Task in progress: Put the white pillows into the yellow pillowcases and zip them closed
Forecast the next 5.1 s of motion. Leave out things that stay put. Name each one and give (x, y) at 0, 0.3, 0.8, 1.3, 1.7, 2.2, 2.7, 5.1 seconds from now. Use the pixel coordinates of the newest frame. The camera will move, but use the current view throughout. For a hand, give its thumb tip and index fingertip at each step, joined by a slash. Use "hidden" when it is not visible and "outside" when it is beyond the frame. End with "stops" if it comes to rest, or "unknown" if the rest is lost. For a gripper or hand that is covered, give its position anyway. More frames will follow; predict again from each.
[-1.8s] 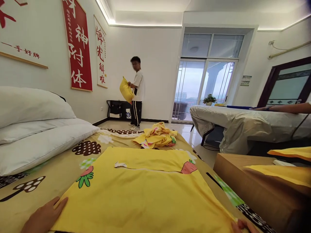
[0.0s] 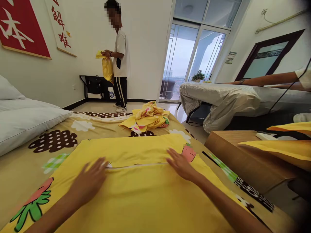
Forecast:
yellow pillowcase with carrot print: (141, 184) (136, 181) (137, 176) (137, 178) (139, 175) (135, 175) (136, 174) hidden
left hand: (114, 168)/(118, 158) (112, 150)/(111, 145) (84, 146)/(81, 145) (120, 147)/(119, 142) (98, 146)/(96, 140) (132, 151)/(132, 145) (92, 155)/(93, 149) outside
right hand: (165, 161)/(165, 153) (152, 152)/(152, 146) (170, 143)/(171, 138) (152, 145)/(153, 140) (170, 142)/(171, 136) (135, 151)/(134, 145) (170, 150)/(170, 143) unknown

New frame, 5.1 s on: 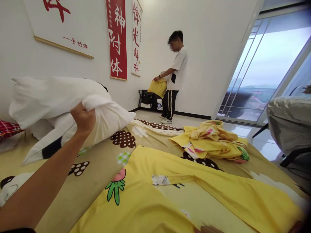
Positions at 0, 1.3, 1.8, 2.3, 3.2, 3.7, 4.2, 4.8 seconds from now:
white pillow with navy band: (68, 107) hidden outside hidden hidden outside hidden outside
left hand: (90, 106)/(90, 110) (154, 155)/(162, 138) (163, 190)/(151, 135) unknown

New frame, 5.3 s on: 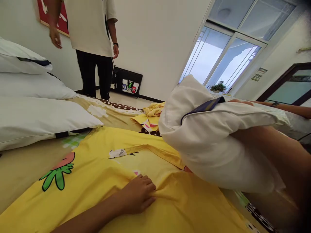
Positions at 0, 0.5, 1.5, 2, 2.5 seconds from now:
yellow pillowcase with carrot print: (136, 178) (118, 190) (100, 186) (101, 185) (108, 178)
white pillow with navy band: (207, 155) (198, 157) (186, 156) (187, 157) (186, 150)
left hand: (154, 199)/(152, 197) (120, 172)/(121, 179) (128, 140)/(129, 142) (127, 144)/(128, 145) (132, 139)/(133, 142)

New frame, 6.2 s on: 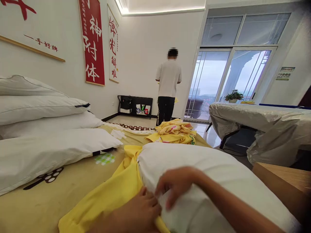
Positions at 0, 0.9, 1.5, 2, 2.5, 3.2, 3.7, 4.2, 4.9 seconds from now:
yellow pillowcase with carrot print: (114, 191) (126, 193) (128, 207) (124, 211) (132, 205) (126, 199) (127, 207) (125, 199) (135, 190)
white pillow with navy band: (214, 188) (212, 185) (209, 197) (208, 191) (218, 199) (227, 207) (233, 211) (222, 208) (220, 204)
left hand: outside/(155, 216) (153, 155)/(151, 153) (153, 155)/(155, 149) (159, 148)/(160, 147) (169, 156)/(167, 151) (156, 221)/(150, 218) outside/(185, 230) (153, 215)/(152, 209) (140, 207)/(140, 196)
right hand: (161, 194)/(154, 187) (152, 169)/(150, 169) (166, 151)/(165, 146) (170, 168)/(166, 168) (170, 156)/(170, 155) outside/(161, 206) (168, 200)/(166, 200) (152, 195)/(153, 193) (172, 215)/(165, 203)

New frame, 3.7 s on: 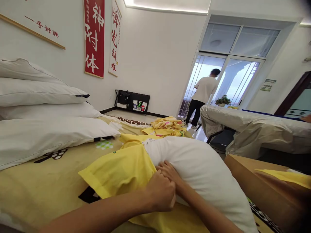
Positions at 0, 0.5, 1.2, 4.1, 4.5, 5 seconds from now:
yellow pillowcase with carrot print: (126, 175) (126, 167) (133, 165) (124, 163) (129, 162) (126, 159)
white pillow with navy band: (202, 178) (194, 176) (193, 173) (184, 156) (189, 156) (182, 161)
left hand: (173, 191)/(168, 188) (146, 176)/(145, 174) (137, 174)/(135, 171) (89, 166)/(89, 163) (147, 147)/(146, 138) (146, 148)/(147, 144)
right hand: (157, 173)/(156, 174) (146, 169)/(146, 168) (159, 182)/(155, 174) (173, 154)/(165, 143) (145, 172)/(138, 163) (170, 145)/(169, 142)

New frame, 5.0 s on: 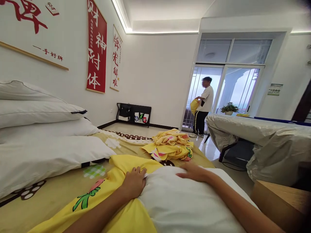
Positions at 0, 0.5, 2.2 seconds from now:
yellow pillowcase with carrot print: (117, 197) (117, 189) (149, 175)
white pillow with navy band: (197, 204) (221, 216) (227, 208)
left hand: (144, 179)/(147, 172) (175, 179)/(175, 179) (116, 146)/(116, 140)
right hand: (176, 175)/(175, 170) (169, 204)/(161, 198) (184, 144)/(187, 150)

